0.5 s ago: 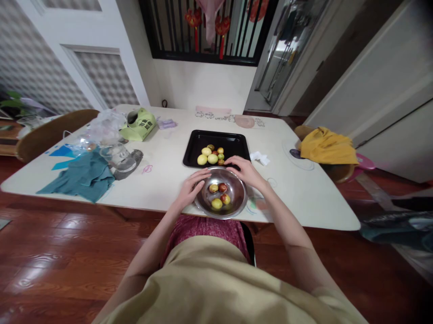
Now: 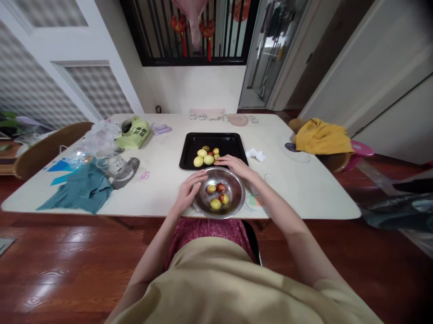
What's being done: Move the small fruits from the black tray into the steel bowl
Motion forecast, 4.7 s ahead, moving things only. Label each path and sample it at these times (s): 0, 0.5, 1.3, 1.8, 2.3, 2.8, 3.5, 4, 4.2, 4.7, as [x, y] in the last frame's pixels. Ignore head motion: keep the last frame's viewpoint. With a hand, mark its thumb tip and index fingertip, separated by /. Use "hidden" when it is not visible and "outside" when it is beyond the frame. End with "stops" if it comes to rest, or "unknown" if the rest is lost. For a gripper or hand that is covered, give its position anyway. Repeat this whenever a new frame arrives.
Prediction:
yellow-red jujube: [221, 163] [224, 163] [218, 176] [206, 196] stops
green-brown jujube: [206, 148] [206, 148] [206, 148] [206, 148] [206, 148] [206, 148] [206, 145] [205, 144] [202, 137] [223, 183]
left hand: [201, 183]/[209, 178] [201, 183]/[210, 179] [201, 183]/[209, 177] [199, 182]/[208, 177] [199, 181]/[208, 177] [199, 181]/[208, 177] [203, 144]/[204, 142] [208, 147]/[206, 145] [207, 141]/[206, 137] [227, 189]/[229, 181]
right hand: [225, 165]/[214, 165] [226, 164]/[219, 161] [218, 181]/[211, 175] [208, 198]/[199, 199] [222, 187]/[216, 185] [240, 189]/[232, 185] stops

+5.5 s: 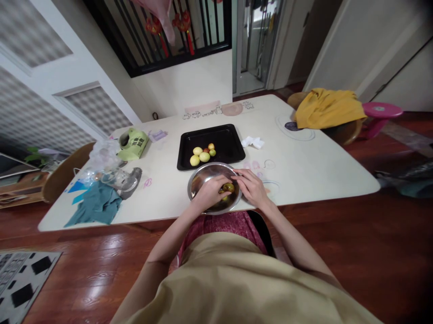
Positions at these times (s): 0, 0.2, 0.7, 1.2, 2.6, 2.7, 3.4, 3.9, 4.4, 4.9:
small green jujube: [212, 152] [212, 152] [212, 152] [212, 152] [216, 156] [215, 171] [215, 191] stops
left hand: [230, 193]/[233, 186] [227, 191]/[230, 184] [203, 180]/[205, 179] [197, 184]/[205, 185] [196, 185]/[207, 186] [195, 185]/[207, 186] [195, 184]/[206, 186] [194, 184]/[206, 186] [197, 182]/[205, 184] [210, 156]/[214, 149]
right hand: [238, 181]/[229, 179] [238, 181]/[229, 179] [239, 181]/[230, 180] [236, 166]/[230, 166] [217, 160]/[213, 155] [217, 175]/[211, 171] [219, 190]/[212, 190] [222, 184]/[219, 186] [237, 183]/[230, 183] [236, 184]/[229, 184]

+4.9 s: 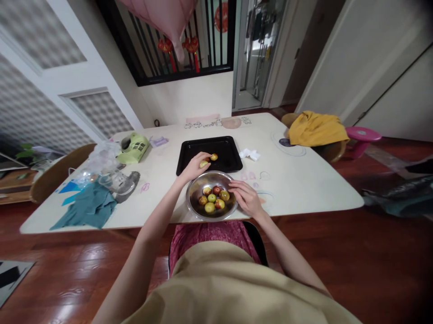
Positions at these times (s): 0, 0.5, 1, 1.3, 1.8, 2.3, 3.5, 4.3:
orange-yellow jujube: [214, 157] [215, 158] [214, 164] [203, 183] [200, 200] [200, 204] [202, 200] [202, 200]
left hand: [210, 164]/[213, 158] [215, 161]/[219, 158] [217, 168]/[218, 161] [206, 186]/[209, 178] [200, 203]/[208, 196] [203, 206]/[207, 205] [193, 186]/[202, 189] [191, 187]/[202, 190]
right hand: [234, 192]/[227, 192] [234, 192]/[227, 193] [234, 193]/[227, 194] [233, 193]/[227, 195] [234, 193]/[228, 196] [234, 193]/[227, 195] [238, 188]/[230, 191] [213, 161]/[205, 159]

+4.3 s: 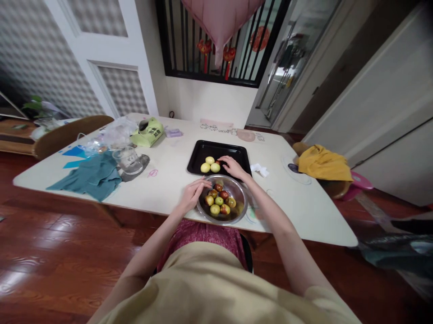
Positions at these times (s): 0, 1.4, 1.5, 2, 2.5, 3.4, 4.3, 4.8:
red jujube: [218, 162] [235, 194] stops
yellow passion fruit: [205, 167] [205, 167] [205, 167] [205, 167] [205, 167] [205, 167] [218, 188] [220, 191]
left hand: [203, 185]/[212, 190] [204, 184]/[211, 191] [204, 184]/[211, 191] [204, 184]/[211, 191] [203, 183]/[211, 190] [208, 170]/[206, 164] [218, 193]/[224, 183] [222, 198]/[225, 185]
right hand: [224, 166]/[217, 161] [232, 198]/[228, 193] [233, 197]/[227, 194] [232, 198]/[228, 199] [245, 198]/[236, 196] stops

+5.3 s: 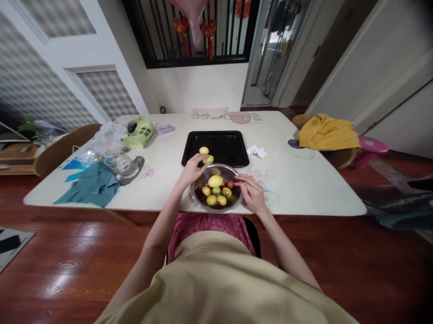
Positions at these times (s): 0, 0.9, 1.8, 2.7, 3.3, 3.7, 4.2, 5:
yellow passion fruit: [208, 159] [207, 157] [213, 192] stops
yellow passion fruit: [204, 151] [204, 151] [204, 151] [204, 151] [204, 151] [204, 151] [207, 153] [225, 187]
left hand: [209, 164]/[211, 158] [208, 161]/[209, 154] [212, 198]/[220, 193] [207, 194]/[211, 183] [200, 185]/[209, 182] stops
right hand: [241, 185]/[233, 185] [240, 185]/[233, 185] [241, 185]/[232, 186] [242, 184]/[233, 185] [215, 156]/[210, 154] [209, 157]/[198, 150] [210, 157]/[202, 153] [223, 193]/[222, 180]

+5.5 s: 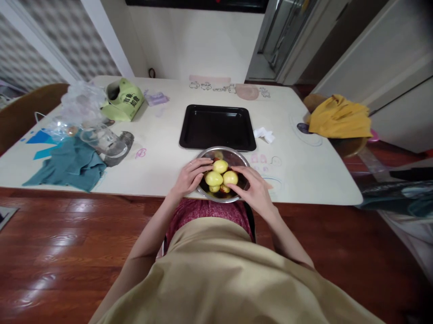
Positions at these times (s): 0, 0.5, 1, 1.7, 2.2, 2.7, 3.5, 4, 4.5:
left hand: [203, 176]/[216, 169] [203, 175]/[216, 167] [203, 177]/[217, 166] [207, 182]/[218, 170] [212, 179]/[216, 163] [214, 192]/[220, 166] [217, 185]/[223, 160] [215, 181]/[217, 167] [210, 176]/[213, 167]
right hand: [227, 184]/[229, 169] [240, 177]/[238, 174] [229, 183]/[225, 170] [235, 181]/[230, 171] [229, 189]/[229, 171] [226, 185]/[231, 171] [233, 183]/[232, 165] [230, 187]/[230, 169] [231, 187]/[229, 173]

